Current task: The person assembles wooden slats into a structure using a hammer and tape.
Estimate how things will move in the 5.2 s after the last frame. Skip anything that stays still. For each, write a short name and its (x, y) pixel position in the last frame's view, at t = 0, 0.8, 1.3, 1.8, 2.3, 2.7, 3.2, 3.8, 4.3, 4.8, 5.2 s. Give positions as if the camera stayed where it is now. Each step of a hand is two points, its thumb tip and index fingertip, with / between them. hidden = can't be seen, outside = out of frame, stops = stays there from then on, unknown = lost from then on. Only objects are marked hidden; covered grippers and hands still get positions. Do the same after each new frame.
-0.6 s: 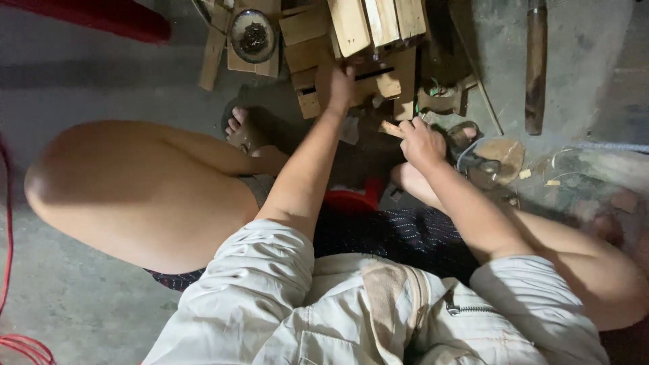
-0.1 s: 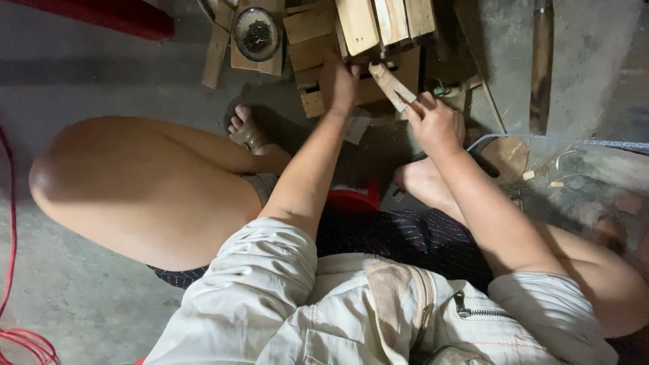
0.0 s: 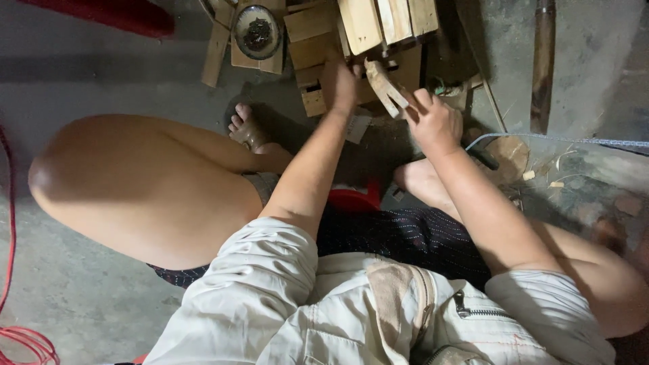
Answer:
claw hammer with wooden handle: (396, 93) (409, 83) (403, 87) (401, 84) (410, 79) (407, 81) (398, 119) (390, 132) stops
wooden slat structure: (387, 25) (392, 24) (395, 25) (393, 27) (397, 20) (393, 21) (390, 21) (391, 19) (390, 16) (378, 3) outside
left hand: (356, 64)/(353, 74) (353, 64)/(348, 61) (353, 65)/(345, 58) (348, 69)/(347, 64) (355, 57)/(350, 56) (351, 61)/(345, 64) (352, 60)/(345, 56) (353, 58)/(344, 57) (356, 61)/(344, 57) (346, 50)/(347, 56) (323, 20)/outside
right hand: (404, 103)/(418, 104) (417, 95)/(426, 92) (410, 96)/(418, 98) (403, 93)/(416, 100) (418, 91)/(425, 93) (420, 95)/(422, 94) (415, 125)/(415, 111) (389, 98)/(395, 92) (376, 62)/(380, 75) (406, 72)/(406, 76) (440, 5)/outside

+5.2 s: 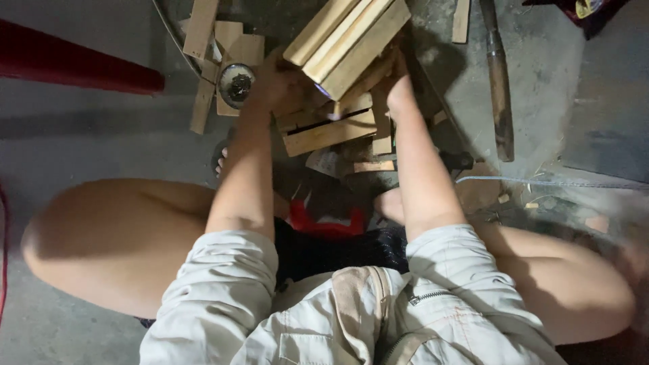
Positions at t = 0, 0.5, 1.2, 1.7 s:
wooden slat structure: (347, 49) (344, 53) (342, 61) (343, 69)
left hand: (300, 75)/(296, 47) (289, 63)/(298, 49) (290, 59)/(298, 41) (265, 42)/(270, 27)
right hand: (402, 57)/(390, 49) (380, 97)/(380, 72) (383, 86)/(378, 81) (373, 93)/(371, 87)

